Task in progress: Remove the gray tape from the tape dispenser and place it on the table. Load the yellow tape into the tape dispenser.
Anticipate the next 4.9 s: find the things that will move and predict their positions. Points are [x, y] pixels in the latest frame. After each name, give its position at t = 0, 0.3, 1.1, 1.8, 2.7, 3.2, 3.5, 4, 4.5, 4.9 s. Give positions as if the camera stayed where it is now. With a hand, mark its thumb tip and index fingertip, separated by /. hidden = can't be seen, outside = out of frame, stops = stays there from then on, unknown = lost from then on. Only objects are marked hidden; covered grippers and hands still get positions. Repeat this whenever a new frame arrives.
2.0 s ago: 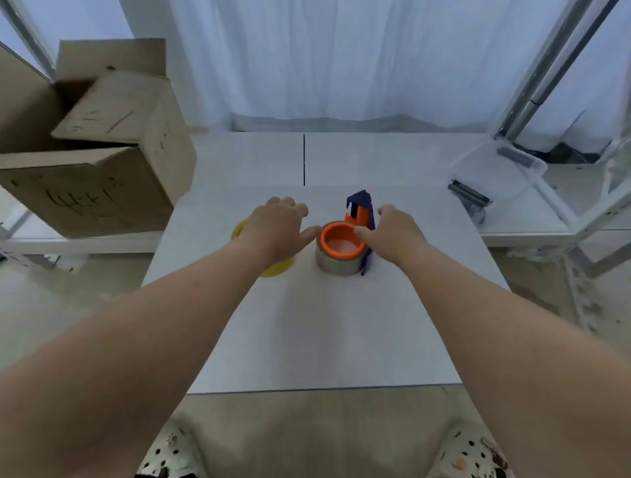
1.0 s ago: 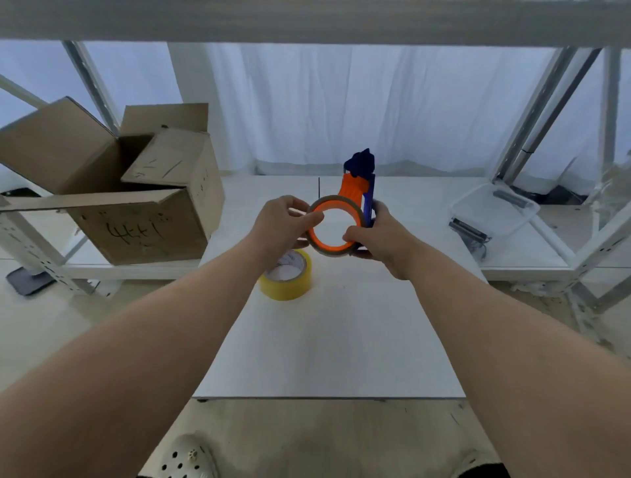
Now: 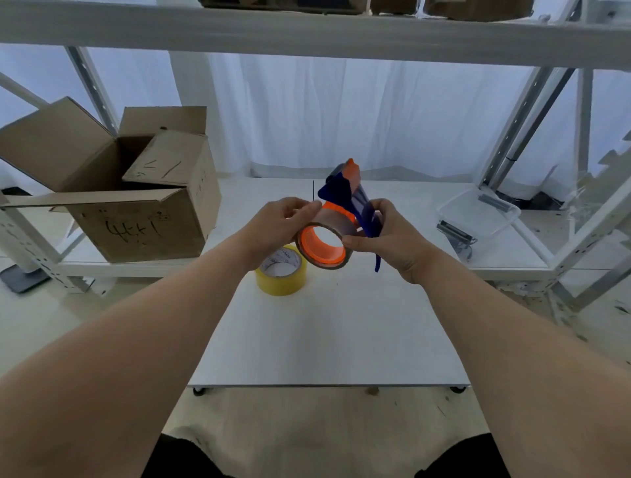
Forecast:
orange and blue tape dispenser: [345, 205] [340, 191] [342, 208] [371, 232] [383, 245] [376, 252] [365, 247] [347, 251] [353, 210] [355, 204]
gray tape roll: [324, 239] [319, 225] [323, 241] [315, 231] [333, 231] [328, 243] [317, 247] stops
yellow tape roll: [281, 270] [281, 270] [281, 270] [281, 270] [281, 270] [281, 270] [284, 269] [280, 268] [283, 244] [297, 215]
left hand: [322, 201]/[319, 210] [320, 191]/[300, 208] [349, 253]/[317, 208] [330, 250]/[310, 205] [345, 244]/[318, 209] [331, 249]/[314, 220] [295, 262]/[277, 243] [291, 292]/[284, 272] [280, 218]/[304, 225] [316, 217]/[306, 215]
right hand: [340, 241]/[356, 210] [333, 225]/[350, 198] [338, 207]/[351, 216] [359, 221]/[370, 224] [387, 243]/[390, 237] [380, 249]/[382, 245] [361, 223]/[367, 240] [332, 250]/[339, 250] [342, 209]/[347, 207] [341, 208]/[352, 199]

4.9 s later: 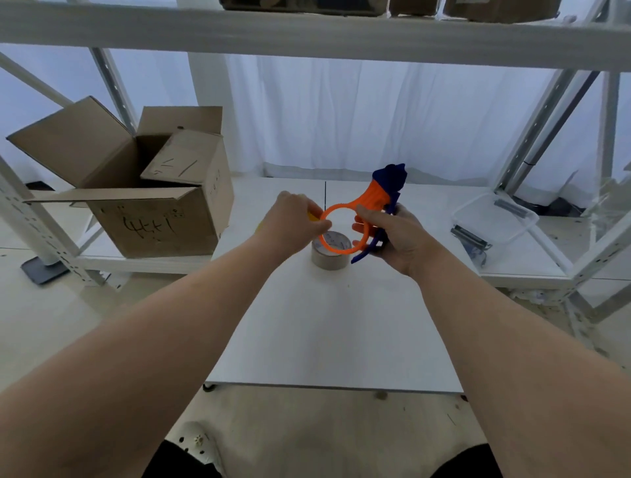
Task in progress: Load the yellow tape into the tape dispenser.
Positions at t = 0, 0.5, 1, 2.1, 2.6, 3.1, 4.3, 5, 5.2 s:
orange and blue tape dispenser: [370, 207] [361, 220] [380, 227] [373, 209] [346, 226] [360, 211] [356, 217] [356, 211] [341, 213]
yellow tape roll: [311, 217] [274, 204] [338, 193] [335, 209] [316, 259] [330, 237] [335, 245] [327, 242] [314, 243]
left hand: [329, 219]/[319, 217] [318, 215]/[314, 210] [327, 220]/[341, 194] [326, 242]/[332, 226] [323, 214]/[318, 229] [312, 195]/[326, 191] [329, 196]/[312, 205] [338, 211]/[334, 219] [328, 194]/[313, 218]
right hand: [355, 211]/[366, 202] [356, 216]/[366, 209] [376, 205]/[388, 208] [355, 210]/[373, 198] [334, 243]/[342, 205] [354, 213]/[350, 202] [343, 232]/[357, 204] [349, 213]/[346, 198] [339, 209]/[363, 175]

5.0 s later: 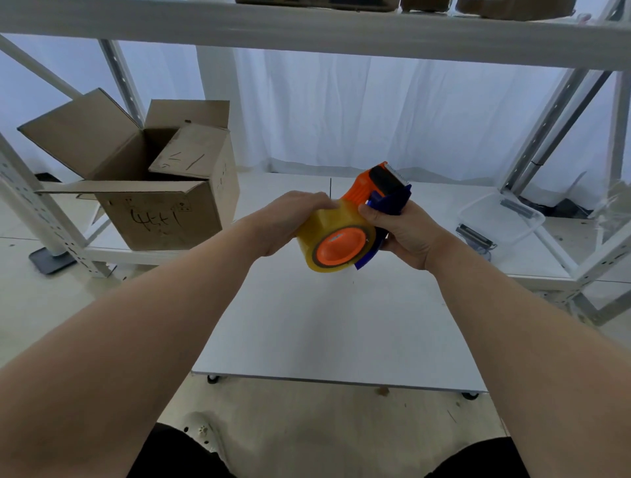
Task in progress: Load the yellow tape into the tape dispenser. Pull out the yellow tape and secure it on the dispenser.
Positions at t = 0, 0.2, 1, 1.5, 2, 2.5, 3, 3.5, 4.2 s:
orange and blue tape dispenser: [365, 207] [350, 209] [354, 189] [361, 188] [352, 191] [363, 197] [359, 199] [374, 181] [367, 183]
yellow tape roll: [335, 238] [321, 239] [329, 224] [339, 226] [332, 229] [333, 236] [338, 235] [340, 210] [343, 214]
left hand: [347, 206]/[342, 214] [337, 190]/[321, 213] [331, 207]/[331, 203] [346, 217]/[346, 207] [333, 205]/[331, 204] [353, 187]/[343, 197] [348, 210]/[343, 192] [327, 172]/[337, 160] [329, 182]/[325, 169]
right hand: [358, 209]/[354, 194] [348, 204]/[372, 171] [350, 198]/[351, 195] [360, 192]/[364, 191] [353, 193]/[353, 194] [362, 208]/[366, 198] [371, 209]/[370, 213] [371, 180]/[364, 181] [358, 194]/[368, 179]

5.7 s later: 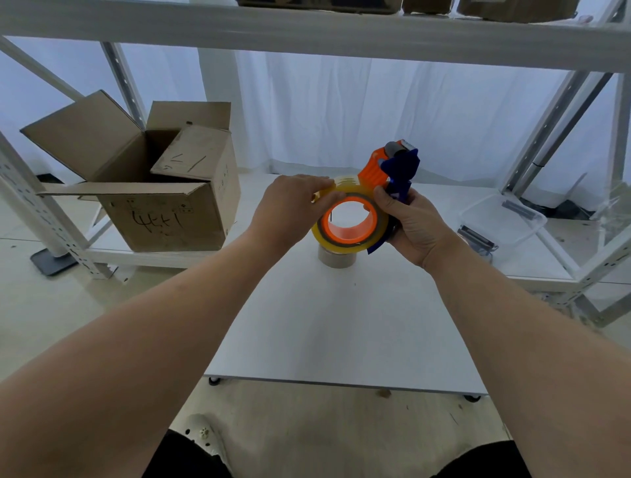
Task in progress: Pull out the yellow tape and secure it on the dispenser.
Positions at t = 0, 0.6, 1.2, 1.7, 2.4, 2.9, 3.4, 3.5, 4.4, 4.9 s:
orange and blue tape dispenser: [378, 187] [385, 185] [373, 190] [372, 191] [375, 184] [377, 184] [361, 195] [355, 194] [346, 246] [339, 252]
yellow tape roll: [349, 217] [356, 220] [353, 225] [360, 231] [355, 220] [360, 223] [346, 236] [342, 237] [332, 288] [334, 289]
left hand: [344, 188]/[333, 173] [324, 191]/[332, 184] [318, 192]/[327, 183] [323, 206]/[323, 207] [323, 192]/[323, 191] [333, 198]/[337, 195] [329, 188]/[331, 193] [327, 186]/[329, 191] [338, 249]/[337, 251] [340, 277]/[343, 257]
right hand: [375, 190]/[374, 180] [389, 185]/[380, 179] [384, 182]/[377, 183] [386, 184]/[381, 184] [391, 181]/[376, 182] [392, 181]/[379, 182] [358, 191]/[359, 187] [355, 192]/[359, 184] [346, 261]/[340, 263] [351, 255]/[345, 263]

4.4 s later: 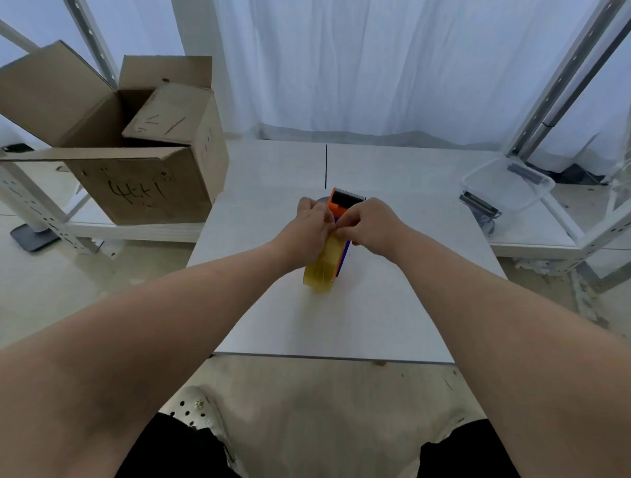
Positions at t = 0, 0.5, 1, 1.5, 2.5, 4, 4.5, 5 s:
orange and blue tape dispenser: [339, 215] [331, 221] [327, 220] [324, 219] [314, 224] [369, 195] [338, 211] [344, 214]
yellow tape roll: [324, 260] [326, 262] [330, 258] [327, 259] [313, 261] [294, 202] [289, 218] [294, 227]
left hand: [330, 218]/[330, 220] [332, 248]/[336, 227] [337, 241]/[335, 224] [336, 236]/[335, 219] [310, 243]/[313, 239] [298, 175]/[271, 172] [301, 174]/[289, 178] [303, 175]/[300, 178]
right hand: [338, 231]/[333, 233] [344, 224]/[337, 234] [346, 214]/[346, 221] [339, 209]/[340, 216] [360, 236]/[361, 226] [367, 179]/[403, 170] [326, 184]/[366, 171] [331, 190]/[363, 176]

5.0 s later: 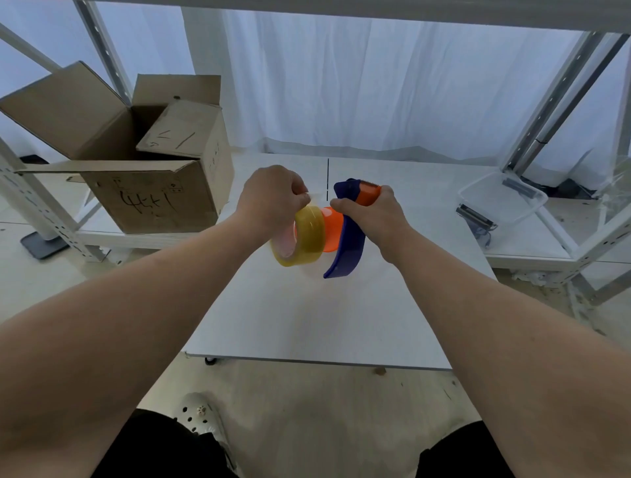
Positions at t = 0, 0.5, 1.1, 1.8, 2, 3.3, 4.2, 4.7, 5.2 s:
orange and blue tape dispenser: [345, 224] [340, 223] [336, 219] [346, 220] [345, 220] [357, 228] [347, 244] [361, 223] [357, 222]
yellow tape roll: [298, 236] [305, 244] [309, 246] [328, 252] [327, 253] [333, 259] [321, 281] [344, 247] [345, 244]
left hand: [307, 187]/[305, 190] [316, 190]/[308, 201] [320, 191]/[317, 204] [305, 186]/[298, 199] [325, 192]/[311, 200] [325, 201]/[328, 202] [333, 214]/[339, 219] [329, 195]/[338, 202] [329, 198]/[320, 228]
right hand: [333, 201]/[363, 188] [327, 214]/[350, 193] [323, 238]/[337, 197] [333, 241]/[339, 196] [333, 241]/[341, 200] [347, 243]/[343, 216] [345, 266]/[326, 241] [351, 249]/[355, 210] [349, 242]/[355, 204]

